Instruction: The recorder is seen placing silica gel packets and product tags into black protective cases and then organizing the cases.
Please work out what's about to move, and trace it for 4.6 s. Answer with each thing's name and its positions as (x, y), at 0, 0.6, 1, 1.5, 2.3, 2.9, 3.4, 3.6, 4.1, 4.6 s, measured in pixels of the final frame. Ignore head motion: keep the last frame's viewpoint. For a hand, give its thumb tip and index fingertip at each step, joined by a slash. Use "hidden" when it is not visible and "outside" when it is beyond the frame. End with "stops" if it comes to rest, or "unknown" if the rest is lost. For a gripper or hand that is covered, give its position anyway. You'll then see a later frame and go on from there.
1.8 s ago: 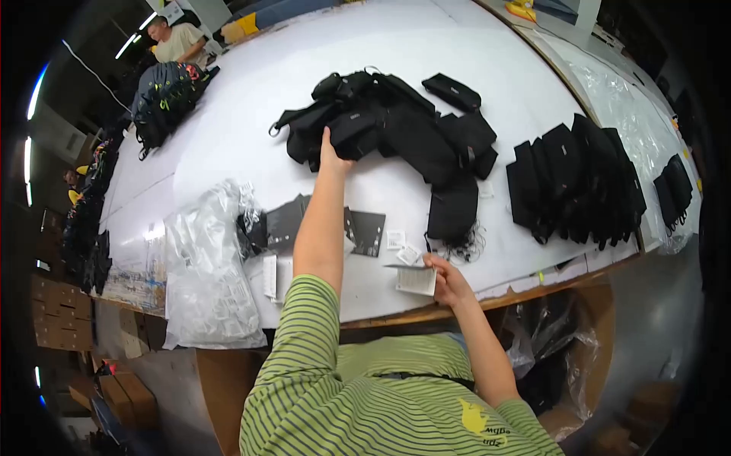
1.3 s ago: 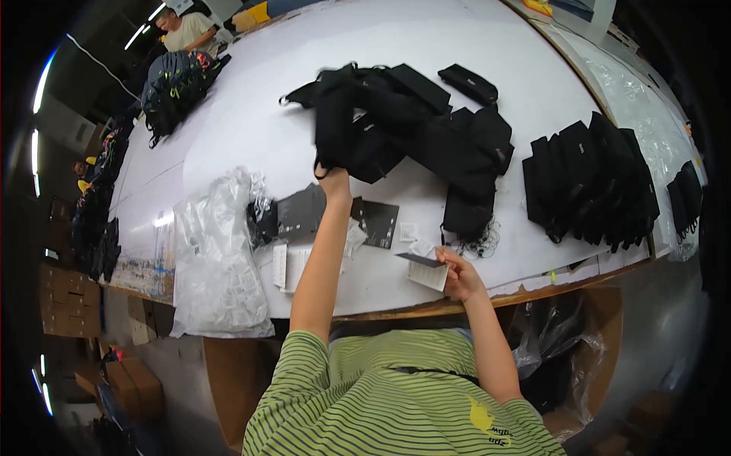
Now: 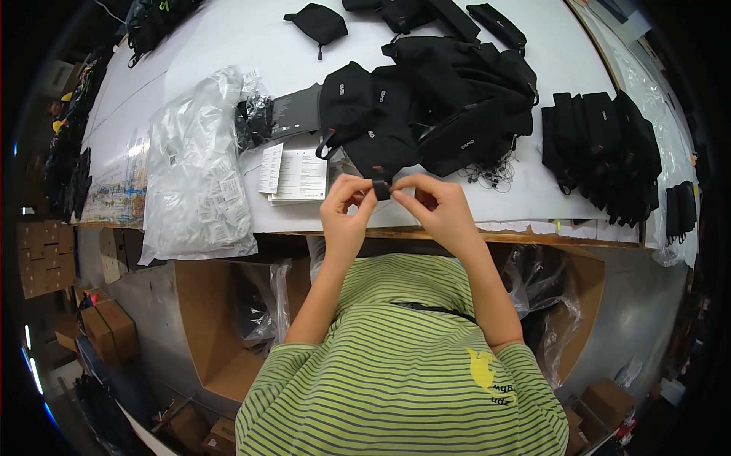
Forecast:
black zippered OSMO case: (383, 146) (383, 149) (386, 153) (385, 156) (386, 153) (385, 155) (381, 156) (381, 155) (400, 148) (427, 202)
black and white folded product tag: (419, 189) (412, 194) (410, 206) (400, 229) (411, 223) (410, 207) (404, 228) (403, 226) (433, 232) (471, 251)
left hand: (378, 191)/(376, 185) (396, 207)/(394, 206) (391, 211)/(392, 214) (374, 206)/(377, 206) (396, 206)/(393, 209) (397, 219)/(389, 220) (394, 230)/(388, 223) (410, 244)/(406, 237) (382, 189)/(380, 168) (404, 206)/(412, 200)
right hand: (402, 199)/(404, 194) (432, 204)/(435, 188) (415, 194)/(413, 185) (395, 219)/(398, 209) (414, 200)/(406, 202) (412, 208)/(410, 214) (411, 222)/(407, 225) (390, 180)/(397, 158) (425, 154)/(420, 144) (471, 202)/(458, 192)

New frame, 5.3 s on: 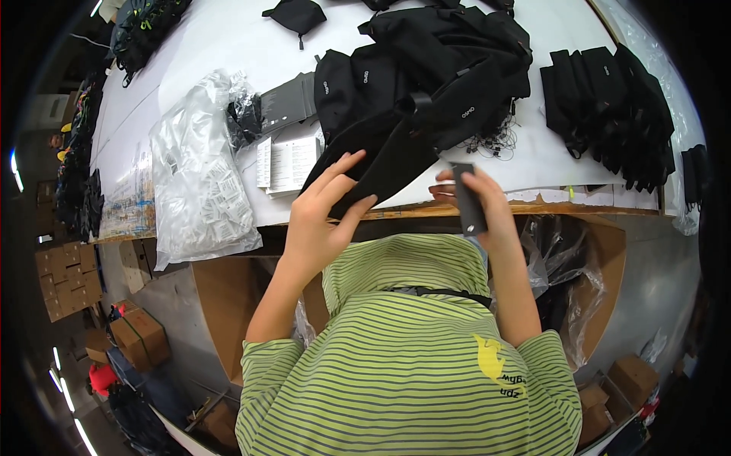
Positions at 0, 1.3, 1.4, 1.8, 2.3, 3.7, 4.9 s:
black zippered OSMO case: (375, 160) (424, 272) (430, 274) (409, 258) (416, 216) (402, 200) (358, 170)
black and white folded product tag: (468, 199) (440, 199) (407, 235) hidden hidden hidden hidden
small white silica gel packet: hidden (364, 160) (364, 160) (364, 160) (368, 126) hidden hidden
left hand: (368, 201)/(354, 192) (397, 289)/(389, 275) (404, 281)/(400, 265) (391, 184)/(383, 176) (351, 131)/(350, 122) (404, 183)/(410, 171) (340, 144)/(355, 138)
right hand: (464, 170)/(451, 160) (436, 196)/(460, 213) (425, 251)/(448, 244) (434, 291)/(445, 273) (459, 248)/(466, 236) (434, 174)/(447, 179) (409, 228)/(420, 205)

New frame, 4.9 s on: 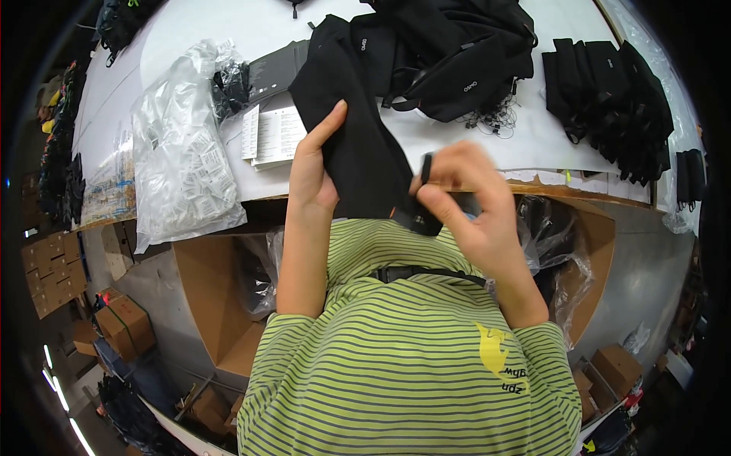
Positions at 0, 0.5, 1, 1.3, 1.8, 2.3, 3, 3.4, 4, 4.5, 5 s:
black zippered OSMO case: (356, 137) (402, 141) (419, 180) (523, 104) (660, 84) (660, 75) stops
black and white folded product tag: hidden hidden (258, 122) (250, 129) (242, 135) (221, 132) (406, 165) (405, 165) (388, 146) (408, 165) (404, 167)
thin black tag string: hidden hidden hidden hidden hidden hidden (531, 135) (530, 134) (570, 114) (440, 156) (429, 153)
left hand: (337, 110)/(354, 104) (340, 146)/(285, 107) (344, 156)/(342, 147) (281, 127)/(280, 110) (257, 139)/(229, 132) (225, 135)/(223, 122) (402, 173)/(402, 154) (402, 182)/(401, 158) (390, 149)/(385, 135) (411, 168)/(408, 137) (406, 168)/(413, 139)
right hand: (413, 199)/(426, 175) (443, 169)/(444, 114) (477, 178)/(472, 159) (580, 126)/(579, 109) unknown

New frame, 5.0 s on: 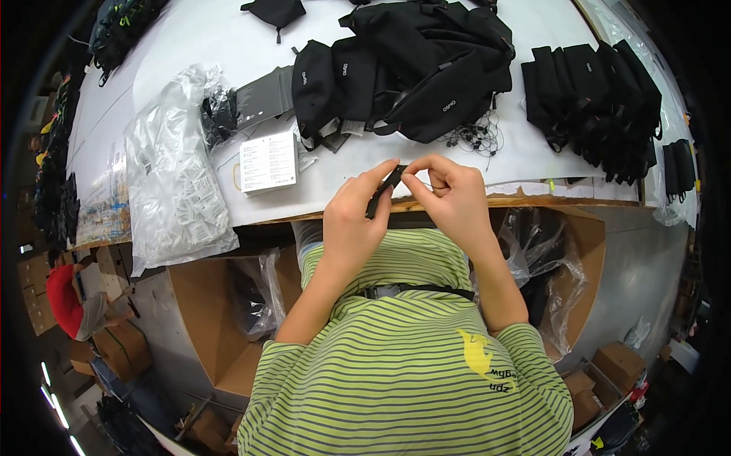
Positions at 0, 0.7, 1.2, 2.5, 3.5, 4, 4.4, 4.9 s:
black zippered OSMO case: (441, 101) (441, 101) (441, 101) (422, 148) (400, 163) (401, 164) (400, 162) (412, 161)
black and white folded product tag: (385, 190) (402, 199) (405, 219) (417, 221) (418, 211) (409, 194) stops
thin black tag string: (411, 173) (415, 173) (412, 185) (398, 177) (416, 194) (415, 194) (413, 192) (410, 200)
left hand: (388, 190)/(393, 162) (402, 198)/(403, 168) (402, 201)/(404, 189) (385, 184)/(391, 170) (402, 203)/(401, 207) (403, 199)/(401, 203) (402, 197)/(400, 201) (408, 203)/(398, 198)
right hand: (410, 178)/(417, 178) (415, 178)/(416, 171) (415, 187)/(416, 188) (406, 189)/(404, 180) (426, 179)/(425, 170) (419, 185)/(421, 173) (416, 184)/(420, 173) (413, 197)/(416, 184)

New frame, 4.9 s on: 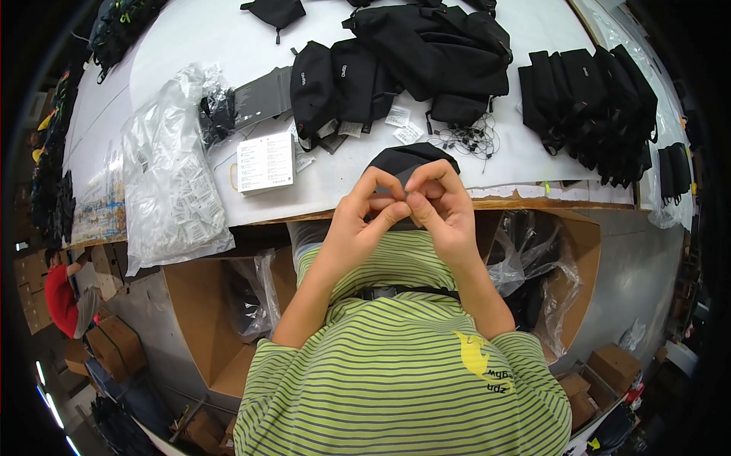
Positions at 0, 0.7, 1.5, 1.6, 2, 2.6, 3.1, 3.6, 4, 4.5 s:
black zippered OSMO case: (409, 162) (410, 178) (418, 218) (418, 222) (412, 229) (361, 202) (361, 226) (387, 239) (387, 241) (396, 226)
black and white folded product tag: (404, 194) (426, 210) (470, 302) (464, 274) (457, 249) (396, 240) (464, 187) (452, 148) (467, 141) (400, 188)
thin black tag string: (407, 201) (429, 242) hidden hidden hidden hidden (417, 169) hidden hidden hidden
left hand: (404, 204)/(395, 199) (425, 257)/(416, 251) (377, 216)/(389, 210) (377, 220)/(387, 214) (378, 229)/(389, 216) (339, 218)/(335, 205) (346, 242)/(333, 231) (369, 271)/(359, 258) (368, 272)/(360, 258) (374, 252)/(370, 237)
right hand: (409, 197)/(413, 185) (451, 191)/(443, 199) (420, 191)/(438, 189) (416, 193)/(433, 189) (398, 203)/(413, 198) (418, 251)/(403, 203) (457, 192)/(451, 171) (465, 150)/(451, 151) (479, 136)/(468, 146) (415, 188)/(424, 192)

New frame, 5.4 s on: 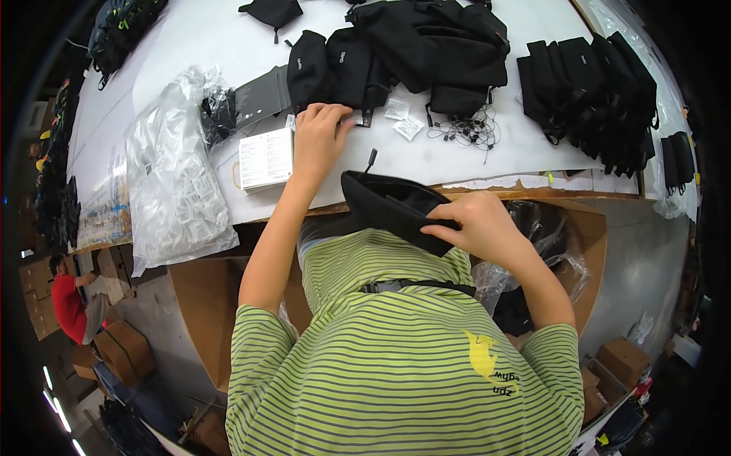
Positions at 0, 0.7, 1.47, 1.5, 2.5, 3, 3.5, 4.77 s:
black zippered OSMO case: (397, 210) (404, 180) (377, 156) (371, 157) (365, 168) (388, 193) (377, 191) (383, 188)
small white silica gel packet: (347, 117) (358, 103) hidden hidden hidden hidden hidden hidden
left hand: (350, 126)/(348, 112) (353, 109)/(351, 105) (344, 167)/(320, 134) (346, 172)/(336, 140) (362, 168)/(357, 156) (391, 196)/(389, 180) (366, 171)/(378, 167) (343, 192)/(335, 148)
right hand: (429, 233)/(435, 221) (445, 205)/(447, 195) (423, 187)/(421, 173) (417, 189)/(415, 174) (427, 171)/(426, 158) (437, 139)/(433, 133) (412, 167)/(413, 161) (436, 184)/(423, 150)

